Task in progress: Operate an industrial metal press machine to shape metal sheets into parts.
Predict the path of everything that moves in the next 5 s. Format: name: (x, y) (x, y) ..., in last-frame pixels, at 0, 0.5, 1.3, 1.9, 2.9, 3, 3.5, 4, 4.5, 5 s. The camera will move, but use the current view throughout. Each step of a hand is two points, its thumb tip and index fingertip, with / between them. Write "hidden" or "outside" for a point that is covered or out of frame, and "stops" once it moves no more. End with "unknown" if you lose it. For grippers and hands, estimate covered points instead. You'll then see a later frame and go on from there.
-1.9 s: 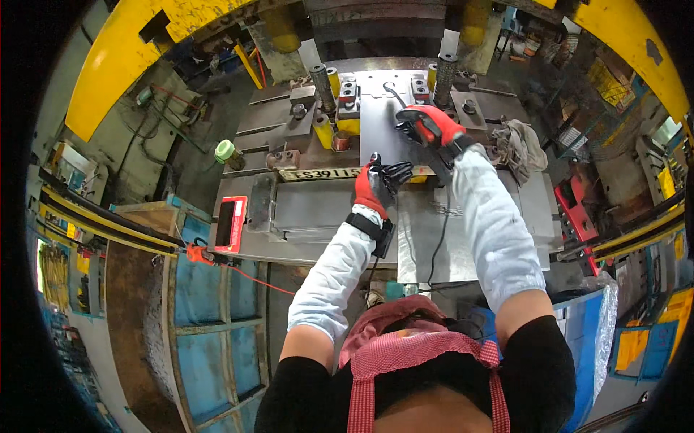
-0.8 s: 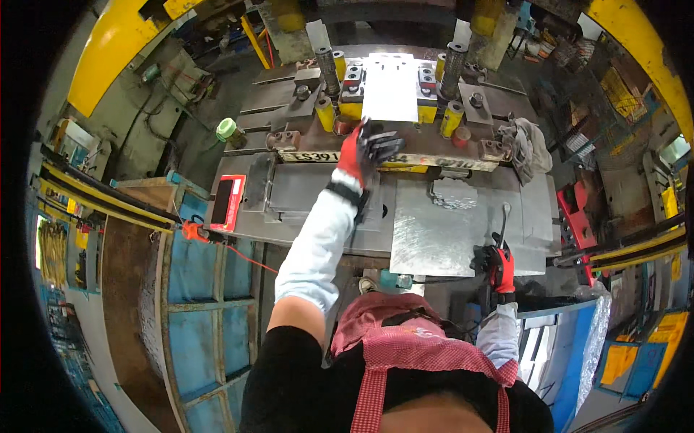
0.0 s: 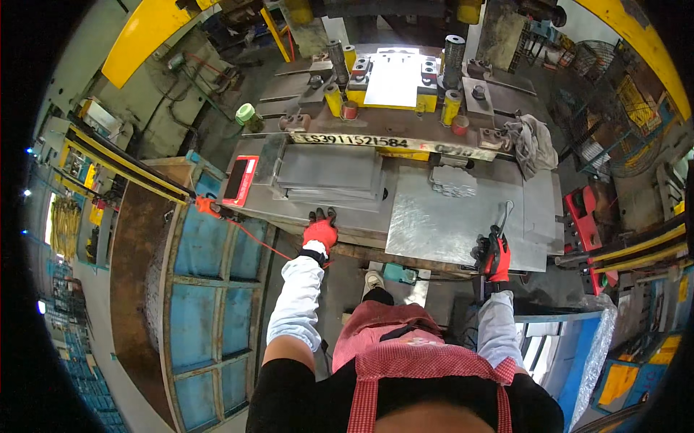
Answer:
metal magnetic pickup wand: (503, 225) (503, 223) (503, 222) (502, 210) (477, 199) (467, 202) (490, 180) (434, 152) (418, 92) (499, 207)
rectangular metal sheet: (393, 79) (393, 79) (393, 79) (393, 79) (397, 82) (394, 81) (373, 148) (403, 151) (391, 88) (394, 90)
left hand: (334, 230)/(333, 212) (335, 227)/(334, 211) (336, 228)/(333, 211) (337, 232)/(332, 212) (388, 109)/(403, 108) (389, 105)/(402, 105) (336, 118)/(343, 107) (344, 100)/(363, 102) (371, 120)/(395, 121) (372, 117)/(394, 119)
right hand: (495, 235)/(493, 230) (494, 235)/(494, 228) (493, 235)/(493, 228) (485, 232)/(495, 217) (470, 225)/(474, 206) (467, 226)/(468, 212) (474, 222)/(485, 191) (443, 186)/(444, 163) (420, 106)/(420, 106) (488, 225)/(493, 212)

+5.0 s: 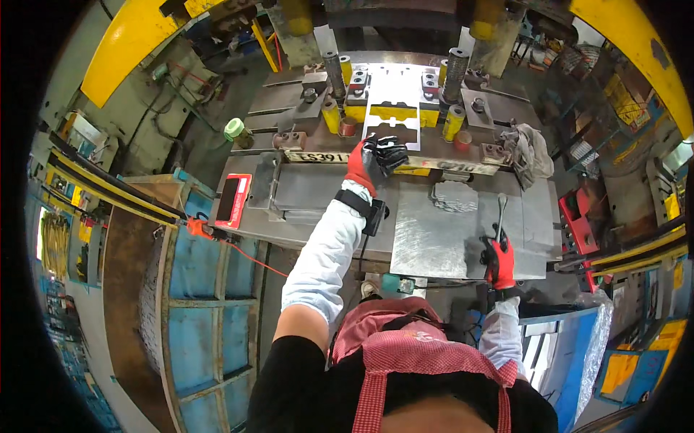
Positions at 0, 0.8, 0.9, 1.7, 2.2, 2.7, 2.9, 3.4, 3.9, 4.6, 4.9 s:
metal magnetic pickup wand: (500, 221) (504, 235) (502, 234) (503, 235) (503, 236) (488, 189) (418, 103) (473, 175) (485, 223) (411, 207) (387, 185)
rectangular metal sheet: (394, 106) (393, 103) (388, 103) (391, 104) (393, 104) (394, 107) (386, 106) (370, 157) (305, 258) hidden hidden
small stamped metal part: hidden hidden hidden hidden hidden hidden hidden (453, 145) (455, 195) stops
left hand: (371, 135)/(394, 137) (365, 134)/(379, 131) (364, 133)/(378, 132) (365, 133)/(382, 130) (364, 130)/(381, 129) (364, 137)/(383, 139) (365, 143)/(380, 136) (338, 209)/(340, 202) (276, 317)/(274, 312) (280, 263)/(291, 258) (344, 237)/(358, 234)
right hand: (489, 239)/(494, 226) (493, 251)/(494, 242) (493, 250)/(493, 241) (494, 250)/(494, 242) (492, 253)/(492, 246) (477, 220)/(479, 198) (432, 142)/(427, 127) (474, 206)/(469, 189) (488, 228)/(483, 227) (423, 234)/(418, 217) (401, 204)/(399, 201)

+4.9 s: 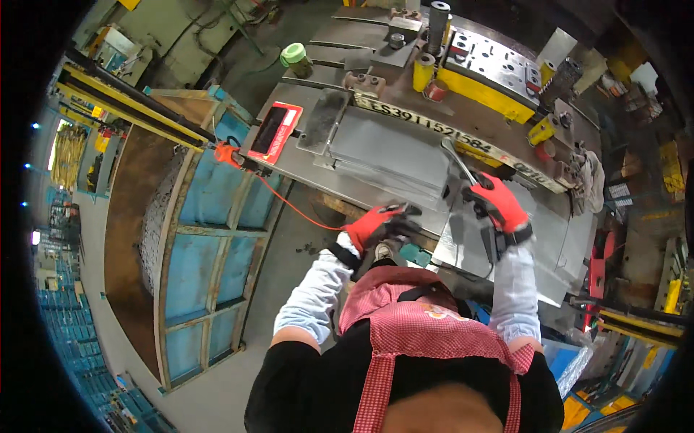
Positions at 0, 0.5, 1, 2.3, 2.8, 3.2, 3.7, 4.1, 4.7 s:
metal magnetic pickup wand: (462, 166) (468, 234) (503, 166) (545, 235) (545, 233) (544, 232) (549, 237) (547, 233) (551, 146)
rectangular metal sheet: (390, 149) (408, 153) (504, 90) (491, 88) stops
left hand: (401, 207)/(415, 207) (399, 188)/(402, 180) (473, 92)/(470, 92) (466, 108)/(477, 109) (458, 102)/(470, 108) (464, 108)/(475, 103) (480, 123)/(487, 119) (464, 104)/(473, 99) (467, 116)/(479, 126)
right hand: (472, 192)/(468, 187) (482, 270)/(475, 242) (504, 209)/(497, 191) (533, 246)/(533, 242) (534, 245)/(534, 236) (532, 244)/(534, 234) (533, 246)/(535, 235) (534, 246)/(533, 241) (539, 177)/(543, 158)

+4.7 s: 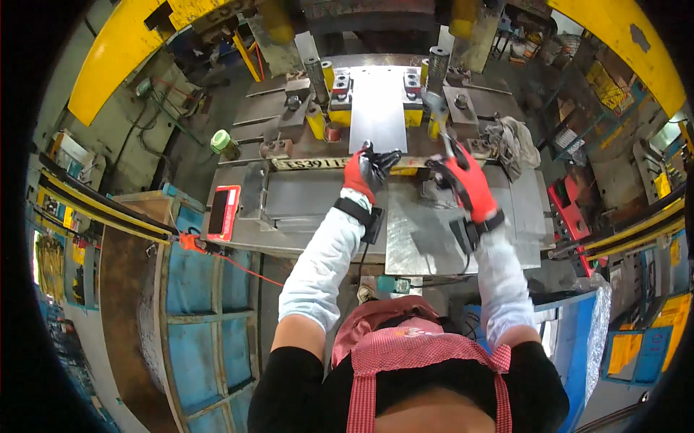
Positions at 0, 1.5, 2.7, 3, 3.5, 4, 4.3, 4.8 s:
metal magnetic pickup wand: (446, 132) (505, 229) (507, 229) (507, 228) (505, 228) (458, 145) (399, 86) (465, 212)
rectangular metal sheet: (377, 111) (379, 94) stops
left hand: (367, 142)/(382, 146) (325, 258)/(315, 239) (322, 252)/(314, 236) (322, 252)/(315, 236) (321, 254)/(314, 239) (319, 225)/(310, 216) (375, 143)/(387, 141) (374, 124)/(376, 120)
right hand: (444, 163)/(444, 146) (495, 244)/(495, 240) (498, 244)/(495, 240) (498, 244)/(497, 236) (497, 247)/(495, 239) (462, 177)/(459, 161) (401, 100)/(397, 103) (465, 232)/(462, 220)

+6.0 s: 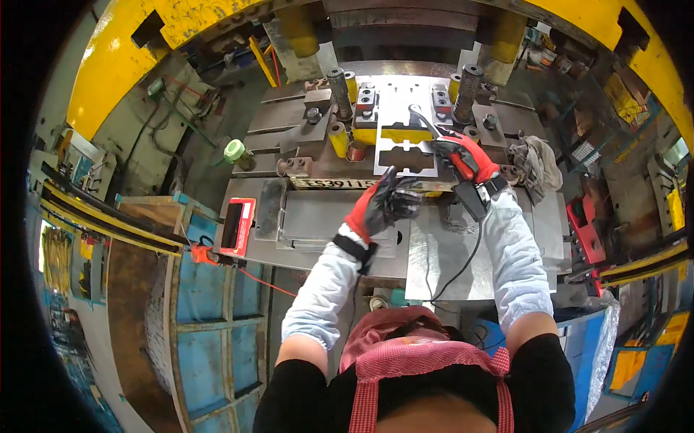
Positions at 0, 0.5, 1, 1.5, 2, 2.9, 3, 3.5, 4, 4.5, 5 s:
metal magnetic pickup wand: (428, 124) (496, 197) (513, 242) (514, 244) (514, 243) (508, 248) (510, 247) (427, 109) (491, 232) (493, 229) (400, 209)
rectangular metal sheet: (406, 126) (402, 130) (404, 127) (407, 127) (405, 127) (406, 130) (403, 129) (408, 128) (364, 221) (208, 322) hidden
left hand: (381, 173)/(408, 177) (384, 164)/(408, 163) (382, 160)/(402, 159) (380, 156)/(395, 154) (378, 157)/(399, 157) (379, 159)/(399, 161) (388, 158)/(408, 164) (385, 175)/(401, 166) (319, 266)/(327, 257) (204, 376)/(205, 364) (304, 282)/(317, 273)
right hand: (443, 151)/(433, 144) (492, 222)/(495, 201) (502, 260)/(504, 252) (503, 259)/(503, 251) (503, 259)/(505, 252) (499, 267)/(501, 255) (503, 269)/(508, 253) (427, 126)/(427, 128) (493, 256)/(490, 240) (489, 254)/(488, 240) (415, 227)/(412, 222)

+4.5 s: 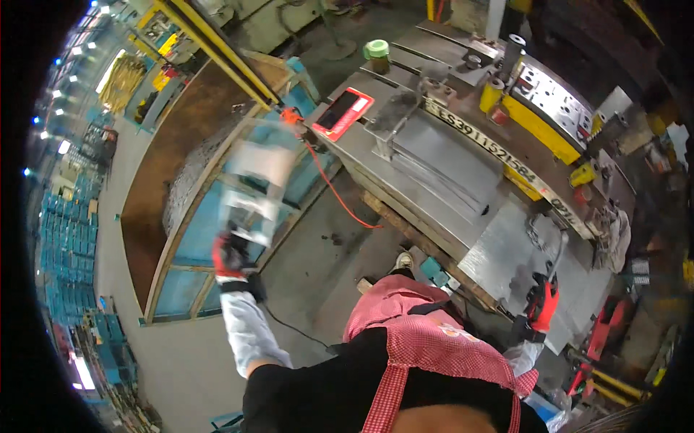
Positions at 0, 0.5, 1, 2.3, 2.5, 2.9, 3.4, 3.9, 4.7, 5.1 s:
metal magnetic pickup wand: (558, 258) (502, 185) (502, 239) (566, 226) (561, 267) (555, 280) (557, 281) (556, 278) (568, 273) (574, 118)
rectangular metal sheet: (447, 155) (447, 155) (456, 160) (552, 126) (549, 123) (549, 123) (551, 125) (549, 125) (546, 124) (554, 125)
left hand: (218, 233)/(226, 223) (382, 195)/(397, 194) (439, 190)/(443, 183) (520, 136)/(529, 142) (518, 133)/(526, 138) (514, 134)/(524, 133) (516, 131)/(524, 133) (507, 135)/(513, 135) (514, 130)/(524, 133) (524, 140)/(531, 149)
right hand: (544, 277)/(548, 265) (507, 209)/(504, 204) (504, 280)/(506, 253) (552, 250)/(558, 233) (545, 283)/(555, 272) (539, 291)/(545, 283) (540, 291)/(544, 284) (538, 290)/(546, 281) (544, 288)/(558, 277) (570, 151)/(567, 136)

